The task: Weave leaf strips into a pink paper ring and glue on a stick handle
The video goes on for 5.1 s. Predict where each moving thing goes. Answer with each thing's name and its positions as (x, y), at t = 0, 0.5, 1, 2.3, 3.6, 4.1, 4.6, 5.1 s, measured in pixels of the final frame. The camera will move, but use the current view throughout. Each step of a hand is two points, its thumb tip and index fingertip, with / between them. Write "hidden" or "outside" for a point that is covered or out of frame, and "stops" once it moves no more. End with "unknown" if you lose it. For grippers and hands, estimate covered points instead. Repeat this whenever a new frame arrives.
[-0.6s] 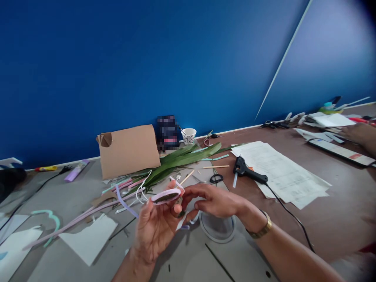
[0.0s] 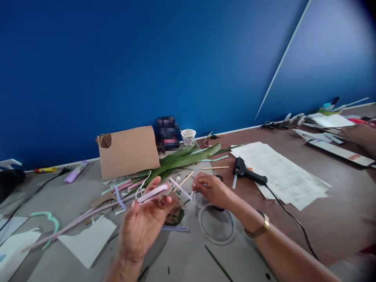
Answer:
pink paper ring with woven leaf strips: (153, 193) (168, 198) (171, 202) (161, 192) (158, 192) (162, 194) stops
roll of white tape: (216, 223) (216, 223) (216, 223) (216, 223) (209, 227) (210, 233) stops
left hand: (136, 198)/(155, 177) (156, 205)/(165, 181) (163, 211)/(166, 184) (149, 194)/(161, 182) (147, 192)/(160, 182) (151, 194)/(164, 184) (152, 195)/(166, 188) (153, 196)/(165, 187)
right hand: (192, 185)/(194, 194) (185, 210)/(175, 187) (184, 203)/(183, 204) (187, 189)/(180, 184) (210, 211)/(204, 211) (218, 245)/(221, 251) (227, 252)/(225, 253) (227, 260)/(223, 257)

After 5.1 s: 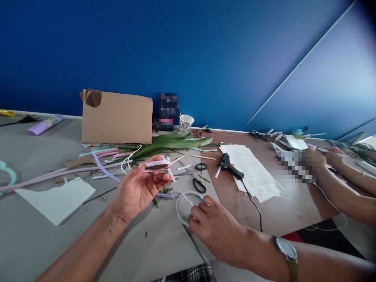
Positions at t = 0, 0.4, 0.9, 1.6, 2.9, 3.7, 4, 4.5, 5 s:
pink paper ring with woven leaf strips: (157, 166) (159, 168) (147, 167) (153, 171) (164, 178) (169, 180) (169, 182) (172, 185) (169, 183)
left hand: (148, 164)/(161, 159) (149, 165)/(164, 159) (134, 165)/(156, 155) (137, 170)/(160, 153) (155, 177)/(169, 160) (166, 181)/(173, 163) (168, 191)/(172, 164) (170, 197)/(175, 170) (167, 193)/(168, 165)
right hand: (200, 230)/(197, 228) (199, 233)/(190, 217) (196, 153)/(188, 152) (172, 164)/(172, 170) (177, 155)/(177, 161) (172, 161)/(172, 164) (173, 162)/(173, 165) (169, 159)/(170, 165) (167, 162)/(166, 167)

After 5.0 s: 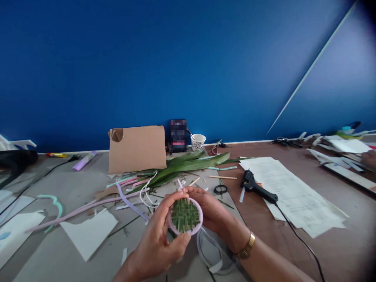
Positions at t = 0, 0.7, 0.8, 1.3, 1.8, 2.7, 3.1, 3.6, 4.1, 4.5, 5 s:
pink paper ring with woven leaf strips: (185, 216) (155, 199) (155, 208) (170, 224) (181, 239) (184, 247) (186, 246) (185, 245) (183, 248) (182, 247) (183, 253)
left hand: (184, 228)/(182, 196) (136, 204)/(164, 180) (134, 207)/(167, 184) (157, 236)/(178, 199) (175, 254)/(188, 211) (175, 267)/(193, 227) (173, 266)/(194, 230) (172, 265)/(194, 228) (168, 270)/(189, 227) (170, 269)/(189, 226) (173, 280)/(192, 231)
right hand: (181, 193)/(181, 197) (188, 187)/(186, 186) (188, 187)/(186, 187) (191, 203)/(187, 203) (193, 213)/(192, 216) (195, 218)/(194, 223) (196, 218)/(195, 223) (196, 218)/(197, 223) (197, 217)/(192, 221) (197, 218)/(194, 222) (197, 222)/(196, 226)

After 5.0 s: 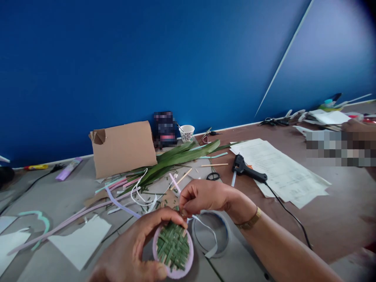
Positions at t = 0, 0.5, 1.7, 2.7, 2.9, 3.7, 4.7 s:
pink paper ring with woven leaf strips: (173, 248) (174, 245) (169, 247) (173, 228) (174, 229) (176, 236) (175, 237)
left hand: (163, 277)/(181, 225) (164, 272)/(181, 224) (161, 277)/(175, 223) (168, 248)/(178, 217) (167, 248)/(179, 218) (169, 257)/(182, 228) (168, 258)/(181, 228)
right hand: (187, 216)/(186, 220) (188, 215)/(190, 218) (183, 213)/(179, 216) (182, 197)/(181, 204) (176, 197)/(184, 205) (184, 205)/(185, 209) (176, 196)/(183, 204)

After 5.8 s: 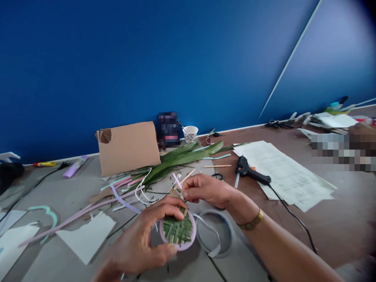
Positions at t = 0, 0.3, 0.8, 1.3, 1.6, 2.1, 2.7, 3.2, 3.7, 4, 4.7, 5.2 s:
pink paper ring with woven leaf strips: (177, 229) (177, 231) (180, 235) (181, 234) (182, 232) (182, 230) (181, 228) (182, 230) (182, 230) (182, 228) (183, 222) (185, 224)
left hand: (173, 248)/(183, 222) (177, 254)/(182, 221) (175, 257)/(186, 227) (174, 252)/(187, 224) (177, 251)/(190, 223) (177, 248)/(189, 222) (176, 246)/(188, 220) (176, 246)/(189, 222) (176, 247)/(185, 220) (176, 245)/(187, 218) (178, 239)/(187, 208) (180, 240)/(191, 212)
right hand: (182, 198)/(185, 201) (186, 195)/(187, 197) (187, 204)/(186, 208) (194, 202)/(187, 210) (191, 203)/(189, 210) (191, 199)/(189, 207) (192, 200)/(191, 206) (189, 199)/(187, 201) (193, 177)/(195, 182) (197, 168)/(193, 167) (189, 193)/(193, 201) (190, 191)/(196, 199)

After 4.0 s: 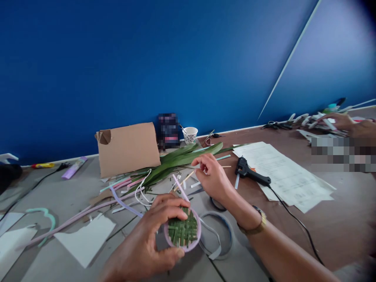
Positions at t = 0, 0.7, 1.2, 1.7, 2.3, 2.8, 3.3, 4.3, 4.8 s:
pink paper ring with woven leaf strips: (183, 230) (183, 224) (185, 225) (187, 230) (168, 201) (167, 197) (170, 196) stops
left hand: (177, 247)/(187, 220) (178, 241)/(188, 209) (181, 242)/(191, 213) (181, 250)/(192, 220) (171, 208)/(166, 185) (172, 202)/(169, 187) (177, 202)/(173, 184) (170, 203)/(163, 197) (171, 204)/(165, 201)
right hand: (198, 169)/(193, 168) (190, 195)/(194, 202) (190, 192)/(196, 201) (195, 188)/(202, 192) (181, 194)/(181, 204) (180, 199)/(176, 207) (180, 194)/(177, 202) (185, 192)/(181, 200) (187, 193)/(182, 201)

